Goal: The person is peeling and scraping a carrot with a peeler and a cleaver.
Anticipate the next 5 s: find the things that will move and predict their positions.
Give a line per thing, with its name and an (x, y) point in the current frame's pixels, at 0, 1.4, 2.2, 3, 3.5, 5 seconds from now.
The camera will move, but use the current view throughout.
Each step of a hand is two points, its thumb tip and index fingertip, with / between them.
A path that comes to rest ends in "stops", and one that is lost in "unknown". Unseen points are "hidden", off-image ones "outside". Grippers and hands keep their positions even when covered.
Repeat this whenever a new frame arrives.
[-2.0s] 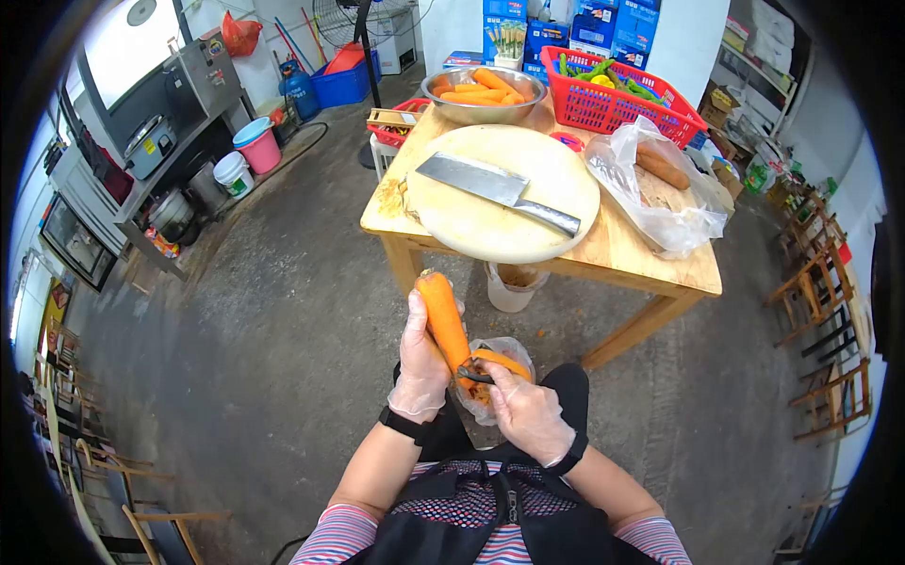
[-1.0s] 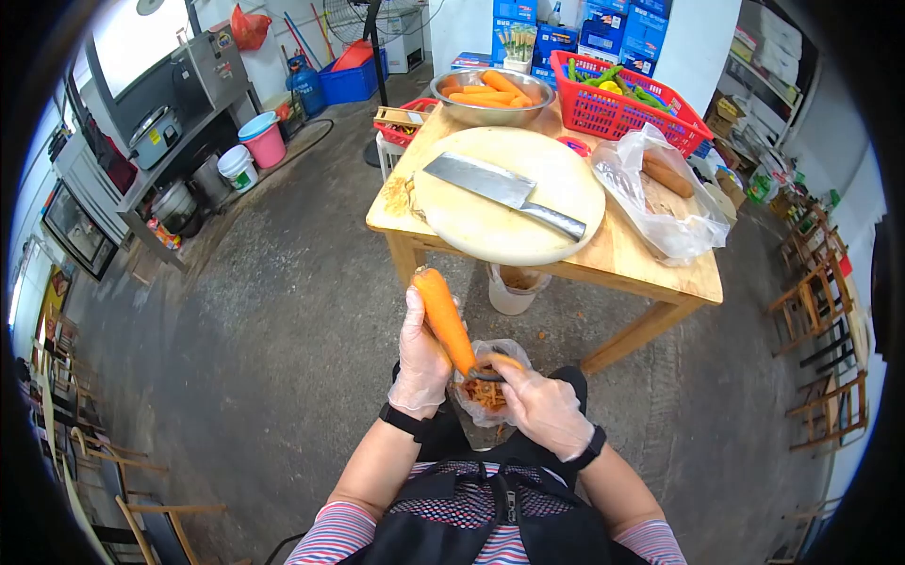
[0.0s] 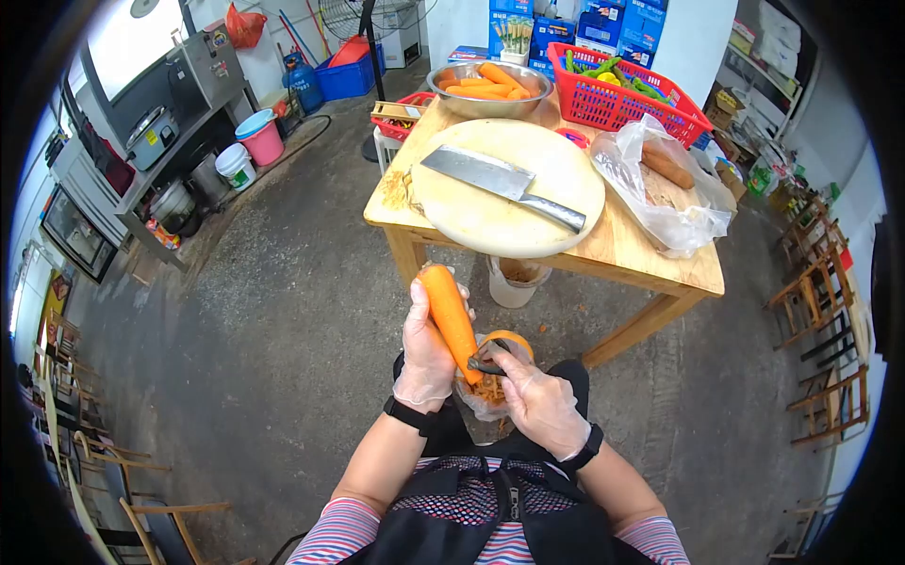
thick peeled carrot: (451, 321) (445, 325) (457, 340) (478, 353) (460, 305) (452, 317)
black Y-shaped peeler: (488, 366) (517, 327) (513, 319) (494, 323) (491, 358) (476, 347)
left hand: (411, 279)/(449, 273) (467, 323)/(441, 276) (473, 328)/(458, 283) (470, 319)/(479, 299) (436, 270)/(464, 261) (425, 274)/(455, 267)
right hand: (500, 378)/(494, 348) (528, 346)/(522, 308) (526, 335)/(522, 296) (507, 344)/(504, 310) (500, 373)/(499, 341) (493, 358)/(488, 319)

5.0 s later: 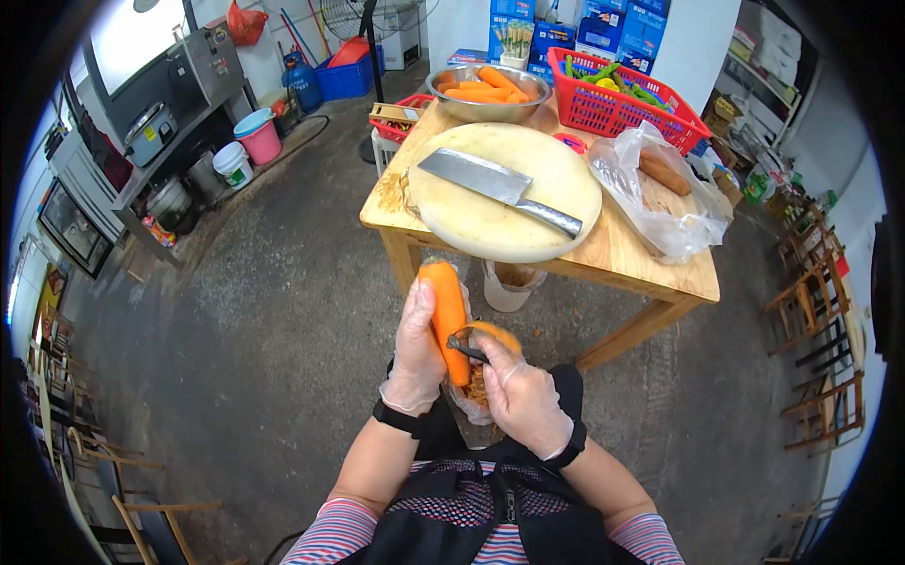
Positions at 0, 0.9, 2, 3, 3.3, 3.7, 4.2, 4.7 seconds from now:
thick peeled carrot: (447, 321) (460, 326) (424, 293) (449, 310) (442, 294) (449, 315) (466, 338) (435, 297)
black Y-shaped peeler: (471, 352) (503, 299) (504, 364) (473, 358) (487, 364) (509, 344) (481, 305) (490, 371)
left hand: (421, 278)/(450, 270) (434, 274)/(473, 274) (384, 249)/(429, 239) (415, 263)/(458, 263) (401, 253)/(444, 248) (410, 268)/(459, 264) (441, 286)/(473, 277) (392, 255)/(434, 250)
right hand: (488, 363)/(483, 323) (516, 316)/(515, 271) (518, 372)/(508, 343) (496, 370)/(486, 338) (504, 379)/(498, 345) (521, 359)/(515, 326) (499, 329)/(492, 290) (508, 388)/(500, 360)

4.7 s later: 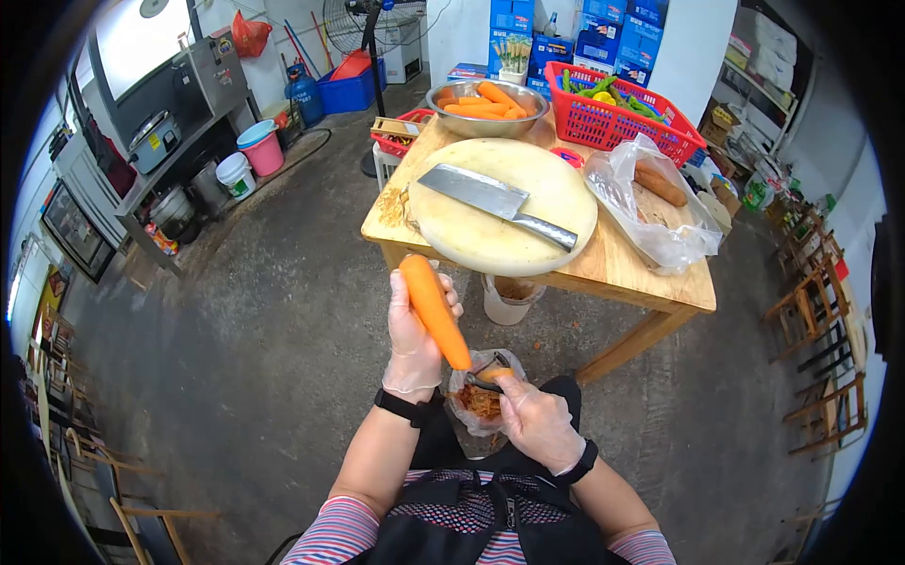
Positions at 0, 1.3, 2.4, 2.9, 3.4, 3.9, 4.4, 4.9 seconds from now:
thick peeled carrot: (433, 309) (426, 308) (452, 339) (442, 334) (464, 360) (455, 335) (423, 302) (465, 350)
black Y-shaped peeler: (486, 381) (491, 383) (496, 356) (501, 375) (481, 318) (477, 367) (494, 382) (478, 308)
left hand: (391, 268)/(432, 264) (386, 268)/(426, 262) (419, 285)/(458, 289) (409, 283)/(441, 286) (443, 304)/(478, 302) (428, 285)/(458, 279) (379, 260)/(415, 246) (439, 289)/(476, 293)
right hand: (504, 397)/(496, 371) (507, 397)/(499, 372) (510, 372)/(500, 337) (520, 388)/(511, 360) (499, 340)/(494, 302) (490, 384)/(485, 353) (512, 396)/(503, 371) (497, 328)/(494, 287)

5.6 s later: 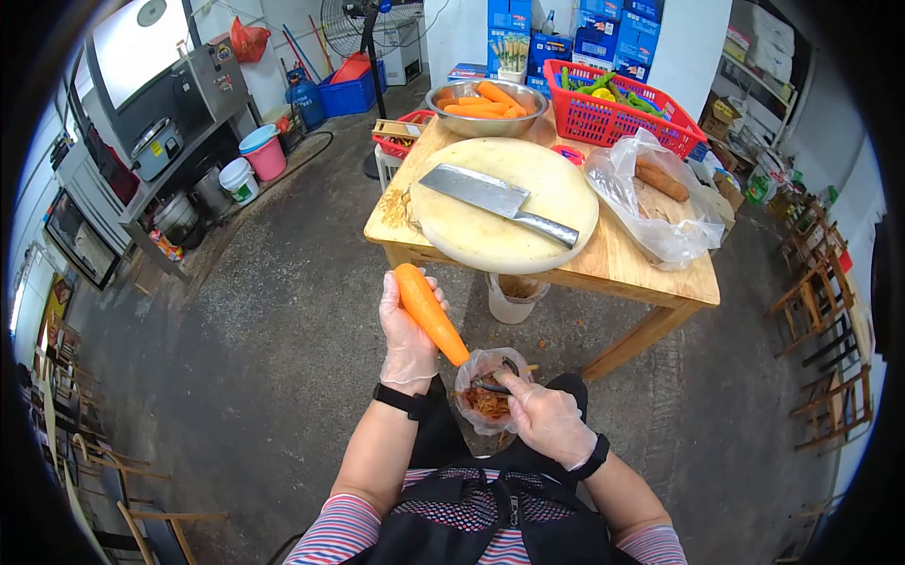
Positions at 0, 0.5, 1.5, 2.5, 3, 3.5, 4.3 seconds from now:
thick peeled carrot: (428, 312) (444, 334) (432, 360) (433, 348) (418, 337) (427, 360) (404, 356)
black Y-shaped peeler: (493, 386) (480, 374) (492, 385) (477, 379) (493, 378) (552, 294) (547, 190)
left hand: (385, 269)/(420, 266) (422, 294)/(430, 305) (428, 325)/(428, 335) (420, 310)/(423, 322) (405, 299)/(408, 310) (412, 318)/(428, 325) (429, 372)/(406, 319)
right hand: (511, 397)/(503, 372) (500, 388)/(490, 357) (524, 389)/(497, 375) (499, 386)/(480, 365) (514, 385)/(499, 370) (555, 315)/(564, 274) (551, 193)/(551, 177)

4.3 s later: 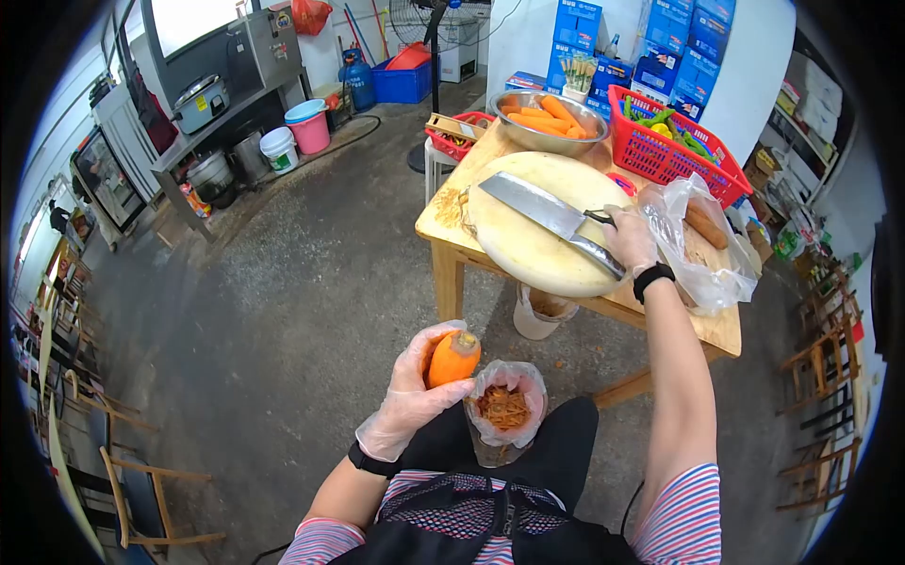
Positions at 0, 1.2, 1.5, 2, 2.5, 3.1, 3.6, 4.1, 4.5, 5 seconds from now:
thick peeled carrot: (451, 362) (469, 356) (476, 356) (470, 383) (482, 392) (487, 387) (492, 389) (487, 386) (466, 367) (470, 361)
steel cleaver: (544, 212) (505, 403) (514, 400) (523, 398) (526, 398) (533, 387) (528, 384) (544, 388) (528, 361) (537, 360)
left hand: (475, 382)/(459, 325) (492, 379)/(481, 350) (497, 381)/(494, 361) (495, 388)/(495, 365) (514, 407)/(509, 380) (509, 397)/(500, 373) (514, 398)/(505, 373) (512, 393)/(529, 373) (508, 367)/(495, 339) (499, 363)/(492, 339)
right hand: (607, 221)/(608, 205) (569, 446)/(573, 420) (576, 451)/(578, 427) (572, 465)/(579, 432) (567, 450)/(572, 429) (560, 441)/(565, 430) (550, 432)/(557, 427) (562, 445)/(566, 436) (601, 415)/(605, 387) (600, 419)/(596, 397)

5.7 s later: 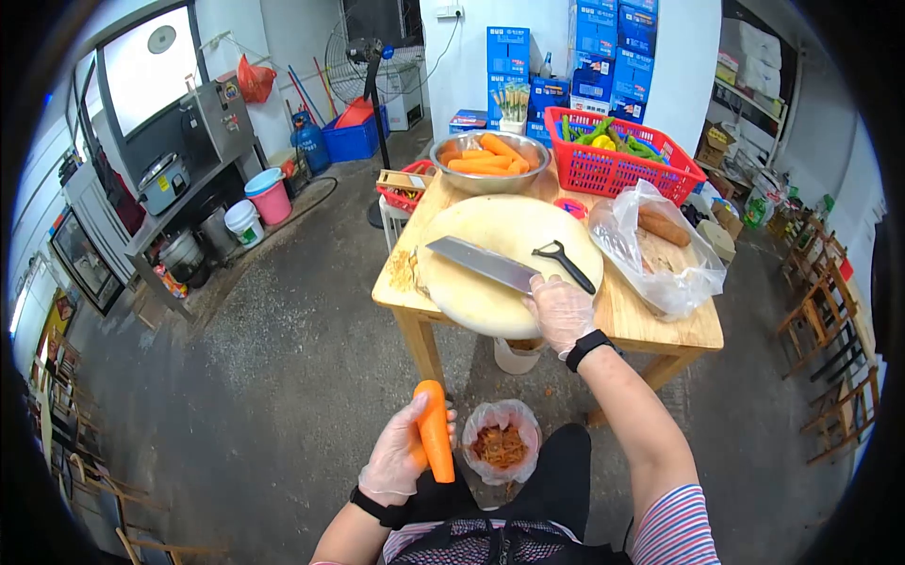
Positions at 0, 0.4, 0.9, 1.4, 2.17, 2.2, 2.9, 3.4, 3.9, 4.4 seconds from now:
thick peeled carrot: (434, 429) (435, 237) (496, 158) stops
long unpeeled carrot: hidden hidden hidden (646, 268) (668, 255) (658, 267) (499, 437) (479, 435) (455, 430) (475, 436)
left hand: (426, 391)/(442, 397) (426, 212)/(439, 216) (476, 166)/(471, 164) (515, 384)/(527, 382) (510, 399)/(523, 399) (512, 397)/(526, 397) (486, 409)/(505, 402) (482, 411)/(487, 403) (453, 405)/(454, 395) (481, 414)/(478, 399)
right hand: (529, 295)/(542, 285) (549, 326)/(555, 300) (664, 341)/(664, 325) (641, 265)/(646, 265) (690, 233)/(681, 232) (681, 242)/(672, 240) (524, 448)/(512, 437) (510, 379)/(508, 383) (511, 411)/(508, 404) (490, 403)/(491, 388)

